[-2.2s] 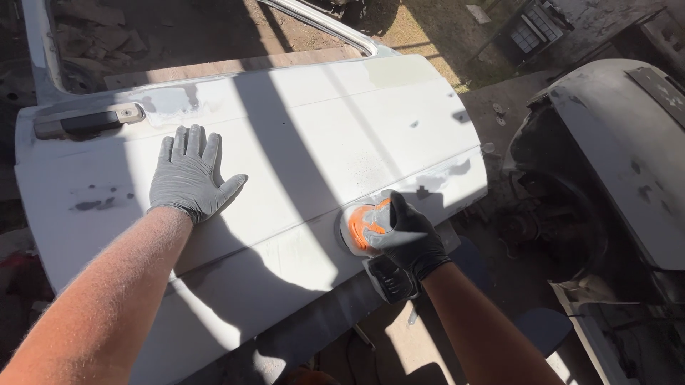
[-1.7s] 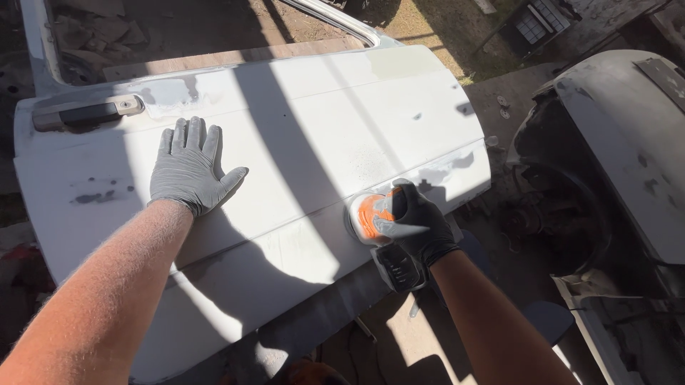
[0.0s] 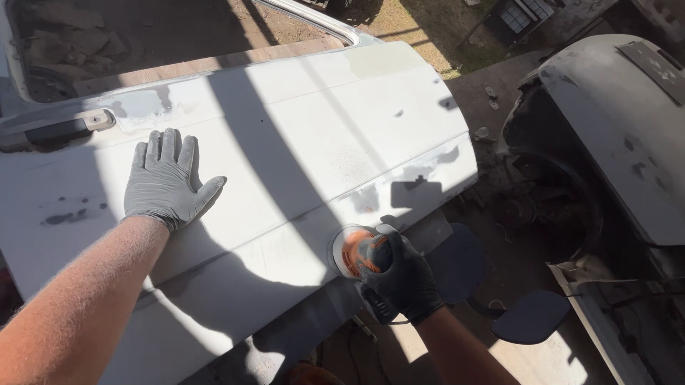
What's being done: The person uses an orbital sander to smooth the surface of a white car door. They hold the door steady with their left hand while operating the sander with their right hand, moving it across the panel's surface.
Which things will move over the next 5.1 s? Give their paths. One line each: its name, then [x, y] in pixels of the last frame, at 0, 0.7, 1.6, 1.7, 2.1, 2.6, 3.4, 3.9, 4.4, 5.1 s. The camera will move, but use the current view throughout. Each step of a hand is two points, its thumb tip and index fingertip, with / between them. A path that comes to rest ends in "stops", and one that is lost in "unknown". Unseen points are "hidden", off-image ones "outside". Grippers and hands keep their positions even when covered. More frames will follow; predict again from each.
orange and black orbital sander: [366, 256] [366, 233] [370, 234] [376, 224] [376, 223] [359, 272] [370, 230] [362, 262] [370, 275] [367, 237]
right hand: [364, 272]/[377, 230] [368, 226]/[379, 232] [376, 229]/[388, 228] [380, 216]/[393, 210] [380, 222]/[391, 213] [358, 275]/[369, 261] [371, 227]/[386, 213] [360, 264]/[372, 250] [368, 282]/[380, 267] [362, 228]/[371, 220]

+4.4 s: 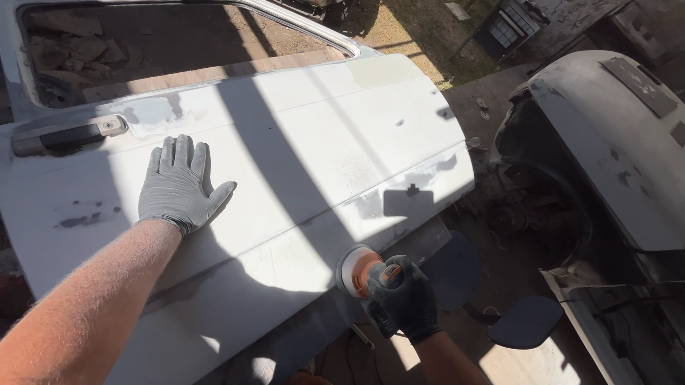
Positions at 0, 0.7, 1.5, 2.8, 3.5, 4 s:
orange and black orbital sander: [376, 279] [371, 242] [390, 265] [348, 249] [369, 278] [324, 321]
right hand: [374, 286]/[385, 271] [367, 234]/[376, 226] [390, 262]/[404, 253] [347, 247]/[362, 233] [366, 287]/[379, 263] [320, 342]/[336, 313]

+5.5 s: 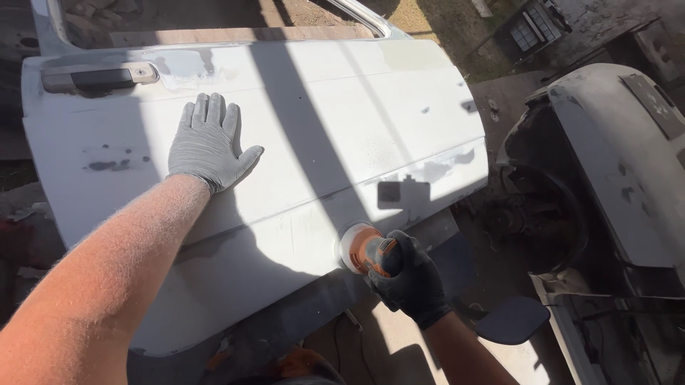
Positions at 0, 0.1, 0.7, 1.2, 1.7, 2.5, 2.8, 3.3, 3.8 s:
orange and black orbital sander: [374, 255] [363, 267] [382, 240] [407, 219] [376, 256] [373, 236] [396, 211] [396, 203] [354, 224]
right hand: [371, 273]/[388, 244] [365, 287]/[380, 256] [375, 254]/[394, 225] [397, 227]/[419, 200] [378, 274]/[387, 243] [373, 248]/[381, 244] [391, 219]/[404, 194] [391, 211]/[407, 186] [355, 229]/[368, 199]

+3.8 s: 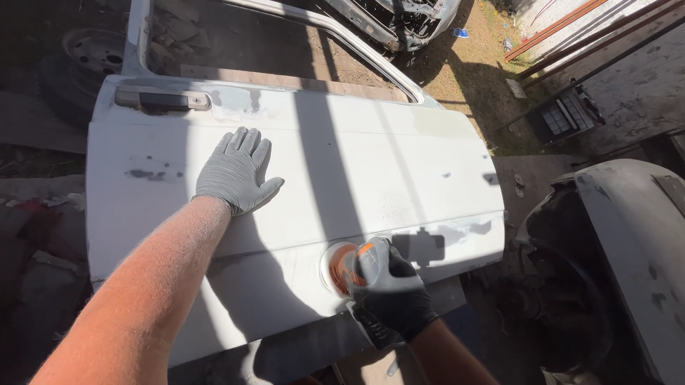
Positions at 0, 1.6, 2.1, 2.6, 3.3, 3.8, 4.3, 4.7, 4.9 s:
orange and black orbital sander: [356, 273] [351, 275] [416, 261] [358, 274] [390, 267] [363, 270] [376, 270] [384, 266] [408, 259]
right hand: [357, 278]/[375, 250] [354, 275]/[365, 258] [411, 260]/[435, 244] [345, 280]/[380, 243] [381, 279]/[405, 242] [385, 262]/[377, 257] [386, 256]/[391, 254] [385, 266]/[391, 261] [402, 266]/[415, 249]

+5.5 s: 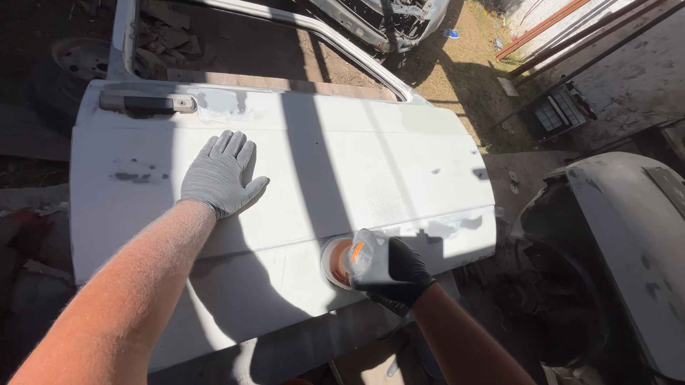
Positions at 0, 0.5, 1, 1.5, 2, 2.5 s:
orange and black orbital sander: [356, 264] [372, 263] [319, 301] [413, 256] [385, 298] [405, 275]
left hand: [266, 180]/[252, 143] [266, 180]/[252, 144] [266, 180]/[249, 146] [277, 198]/[260, 155] [353, 285]/[357, 238] [333, 320]/[341, 271]
right hand: [347, 289]/[355, 252] [389, 255]/[392, 256] [332, 310]/[331, 310] [415, 255]/[422, 243] [380, 312]/[392, 293] [401, 277]/[411, 253]

